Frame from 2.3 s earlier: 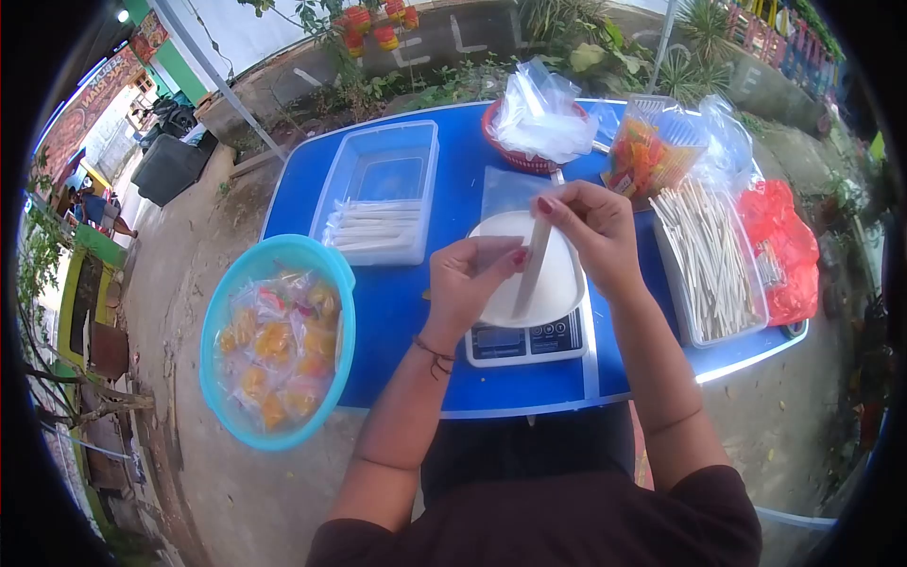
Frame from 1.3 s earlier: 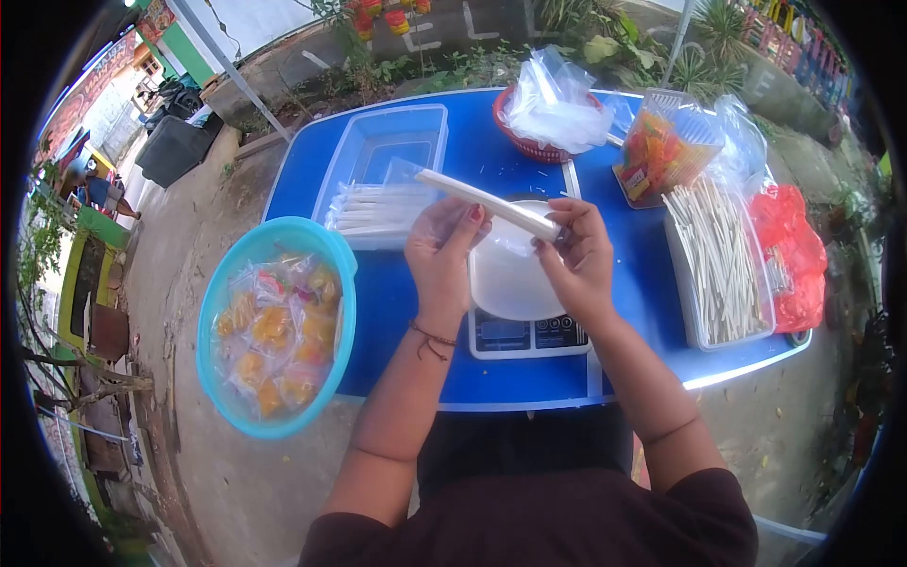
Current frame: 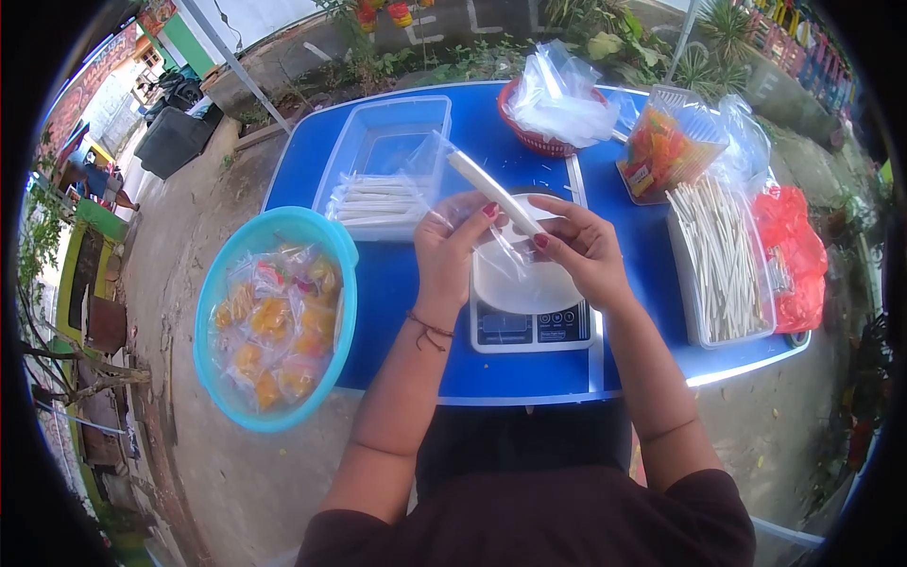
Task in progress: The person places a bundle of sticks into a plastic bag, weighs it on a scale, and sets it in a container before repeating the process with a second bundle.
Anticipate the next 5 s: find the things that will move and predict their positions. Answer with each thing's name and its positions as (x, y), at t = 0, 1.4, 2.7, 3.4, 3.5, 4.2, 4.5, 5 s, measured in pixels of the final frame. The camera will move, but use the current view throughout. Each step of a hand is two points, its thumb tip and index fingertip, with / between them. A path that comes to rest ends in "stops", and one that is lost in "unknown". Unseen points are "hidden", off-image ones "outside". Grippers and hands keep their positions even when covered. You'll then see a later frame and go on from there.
left hand: (489, 209)/(487, 195) (481, 203)/(487, 190) (500, 211)/(503, 208) (475, 195)/(478, 193) (472, 195)/(474, 189) (501, 213)/(497, 209) (497, 210)/(499, 203) (502, 209)/(501, 195)
right hand: (538, 237)/(530, 203) (541, 245)/(514, 215) (543, 239)/(527, 219) (549, 229)/(532, 228) (548, 227)/(533, 221) (540, 245)/(523, 216) (536, 244)/(521, 218) (538, 239)/(533, 218)

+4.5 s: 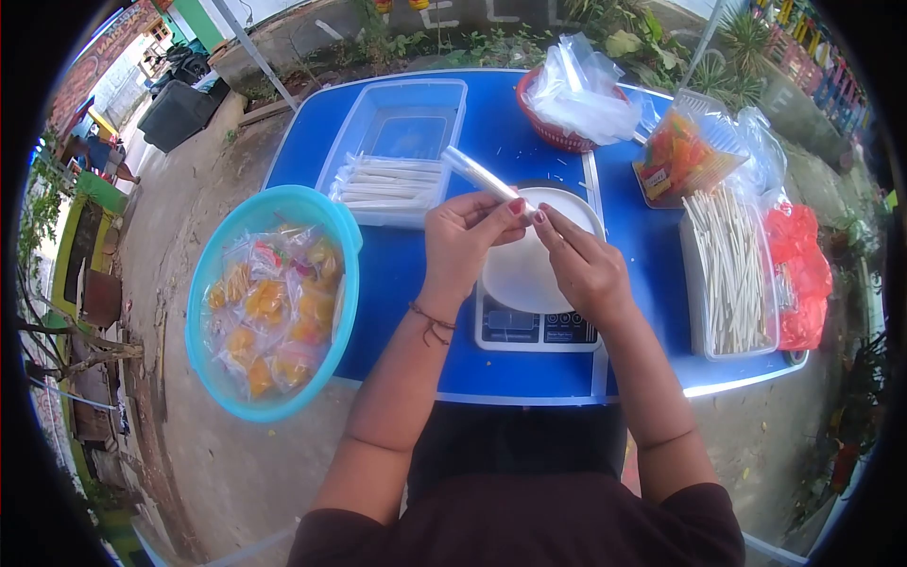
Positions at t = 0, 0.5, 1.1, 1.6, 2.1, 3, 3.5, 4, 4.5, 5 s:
clear plastic bag of white sticks: (503, 191) (508, 187) (505, 180) (378, 127) (375, 146) (379, 159) (392, 156) stops
left hand: (515, 203)/(516, 196) (519, 202)/(519, 187) (521, 208)/(459, 158) (426, 180)/(400, 155) (423, 182)/(407, 172) (424, 183)/(414, 178) (435, 188)/(420, 165) (644, 273)/(658, 256) (727, 301)/(730, 250) (724, 306)/(730, 264)
right hand: (551, 242)/(539, 214) (554, 236)/(551, 215) (554, 227)/(552, 219) (423, 135)/(411, 123) (409, 154)/(405, 139) (410, 156)/(407, 155) (426, 135)/(420, 120) (702, 249)/(697, 235) (750, 287)/(757, 288) (744, 275)/(750, 276)

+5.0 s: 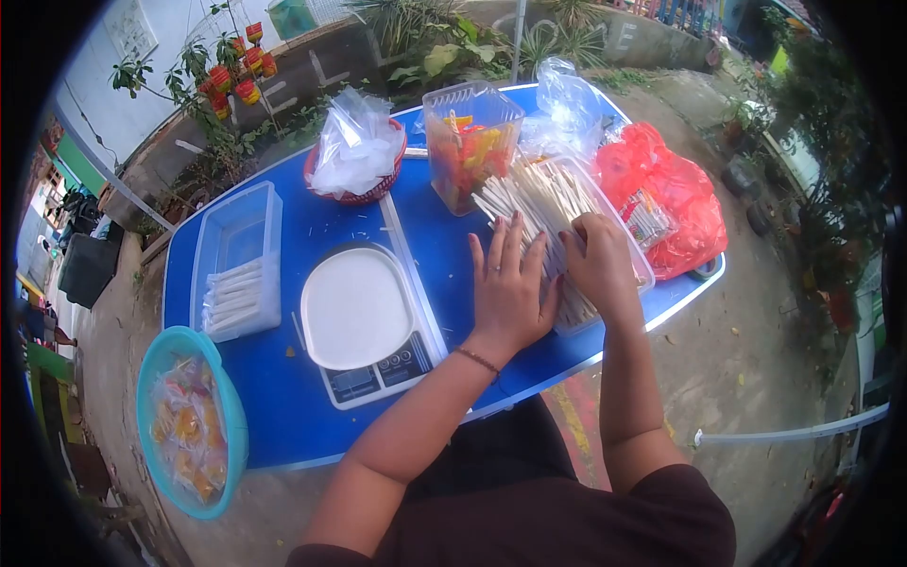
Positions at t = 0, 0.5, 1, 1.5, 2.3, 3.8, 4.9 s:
bundle of loose white sticks: (572, 207) (580, 198) (590, 208) (581, 214) (633, 182) (347, 281) (328, 279)
left hand: (554, 277)/(541, 233) (567, 285)/(562, 242) (576, 287)/(573, 264) (566, 298)/(567, 287) (565, 262)/(560, 241) (356, 286)/(365, 274) (326, 287)/(347, 274)
right hand: (568, 235)/(579, 230) (589, 221)/(596, 230) (588, 221)/(596, 228) (574, 224)/(589, 229) (620, 196)/(619, 194) (375, 295)/(370, 263) (358, 324)/(352, 306)

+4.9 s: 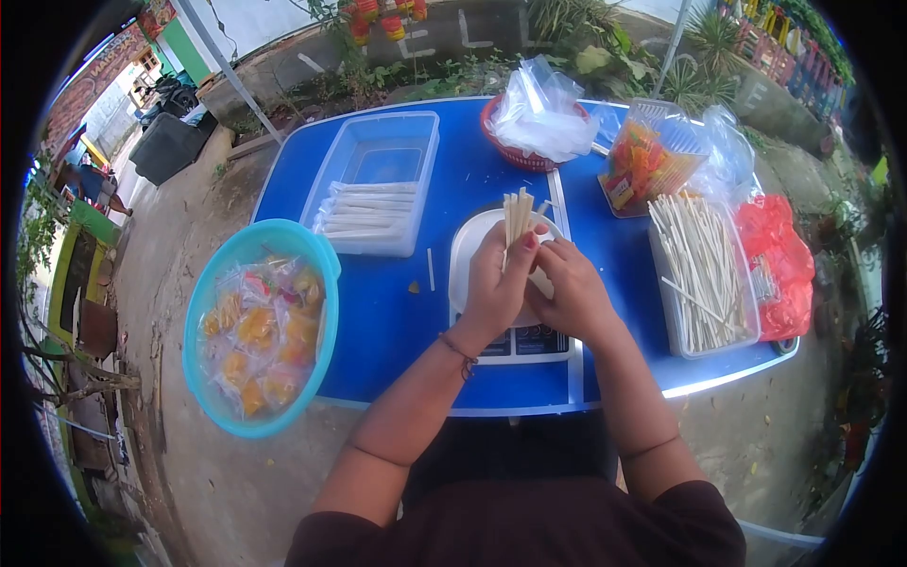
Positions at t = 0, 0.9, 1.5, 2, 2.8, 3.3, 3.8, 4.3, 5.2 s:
bundle of loose white sticks: (517, 230) (497, 251) (477, 245) (482, 238) (511, 247) (503, 247) (504, 248) (470, 246) (486, 242)
left hand: (526, 237)/(539, 232) (488, 225)/(506, 218) (467, 213)/(480, 205) (480, 218)/(497, 206) (516, 232)/(538, 223) (513, 232)/(531, 223) (515, 235)/(529, 221) (464, 220)/(471, 205) (490, 221)/(503, 206)
right hand: (524, 284)/(529, 264) (552, 276)/(546, 274) (508, 307)/(511, 269) (514, 286)/(523, 259) (524, 265)/(531, 261) (532, 261)/(538, 262) (531, 264)/(537, 265) (543, 262)/(550, 270) (528, 267)/(539, 272)

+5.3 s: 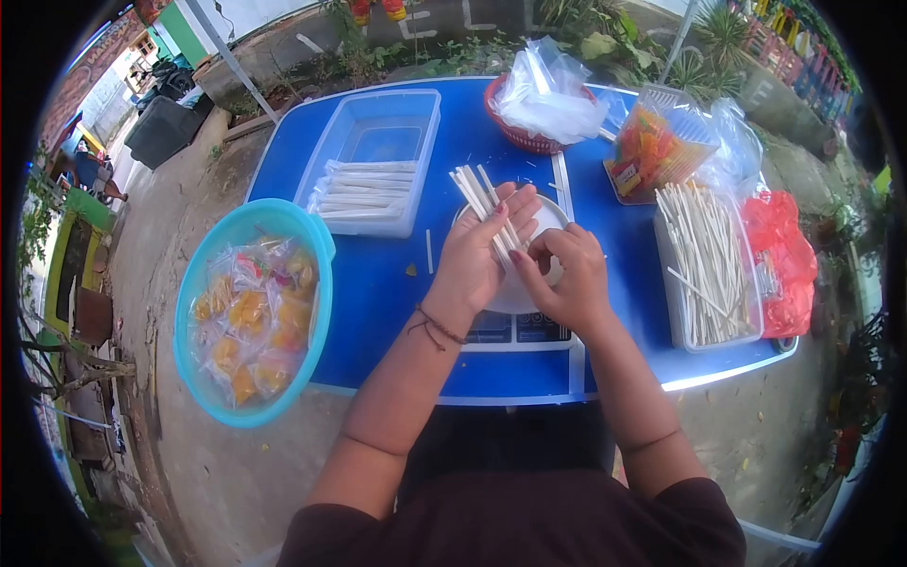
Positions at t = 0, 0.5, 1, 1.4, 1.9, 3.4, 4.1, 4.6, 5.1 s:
left hand: (498, 204)/(511, 188) (510, 213)/(517, 192) (516, 217)/(517, 193) (519, 219)/(519, 195) (515, 215)/(506, 192) (513, 210)/(515, 190) (497, 209)/(503, 192) (490, 204)/(505, 186) (509, 212)/(516, 187)

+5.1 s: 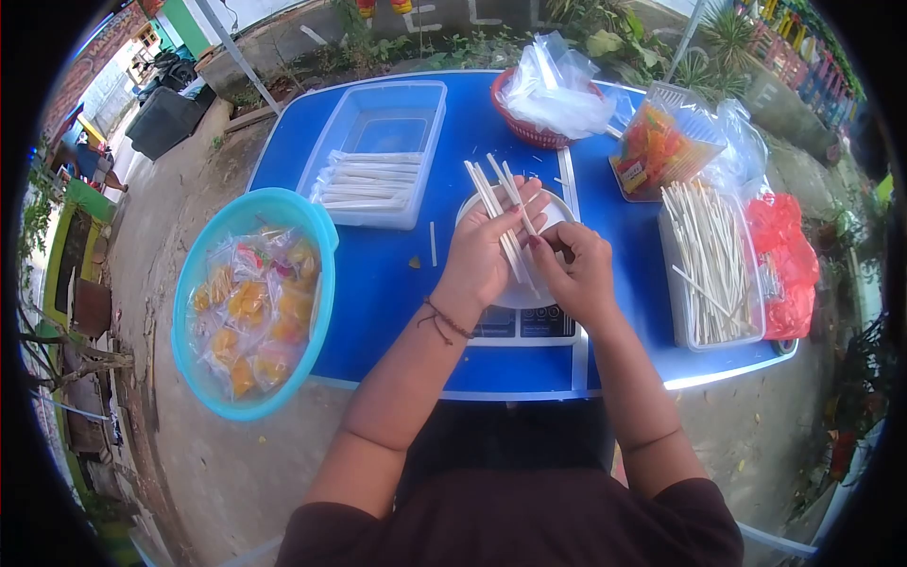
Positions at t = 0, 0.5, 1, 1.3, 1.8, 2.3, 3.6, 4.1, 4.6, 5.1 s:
bundle of loose white sticks: (497, 221) (494, 222) (483, 218) (466, 215) (486, 217) (500, 213) (473, 213) (498, 211) stops
left hand: (516, 205)/(523, 181) (527, 209)/(522, 184) (523, 208)/(516, 186) (497, 193)/(485, 176) (522, 203)/(515, 183) (509, 196)/(520, 178) (479, 188)/(488, 171) (509, 195)/(525, 174) (518, 197)/(533, 176) (517, 207)/(524, 175)
right hand: (535, 246)/(543, 251) (538, 245)/(547, 250) (545, 238)/(552, 244) (553, 237)/(560, 246) (534, 246)/(544, 253) (530, 250)/(538, 253) (551, 234)/(559, 239) (532, 248)/(542, 251) (528, 254)/(538, 253) (540, 240)/(549, 246)

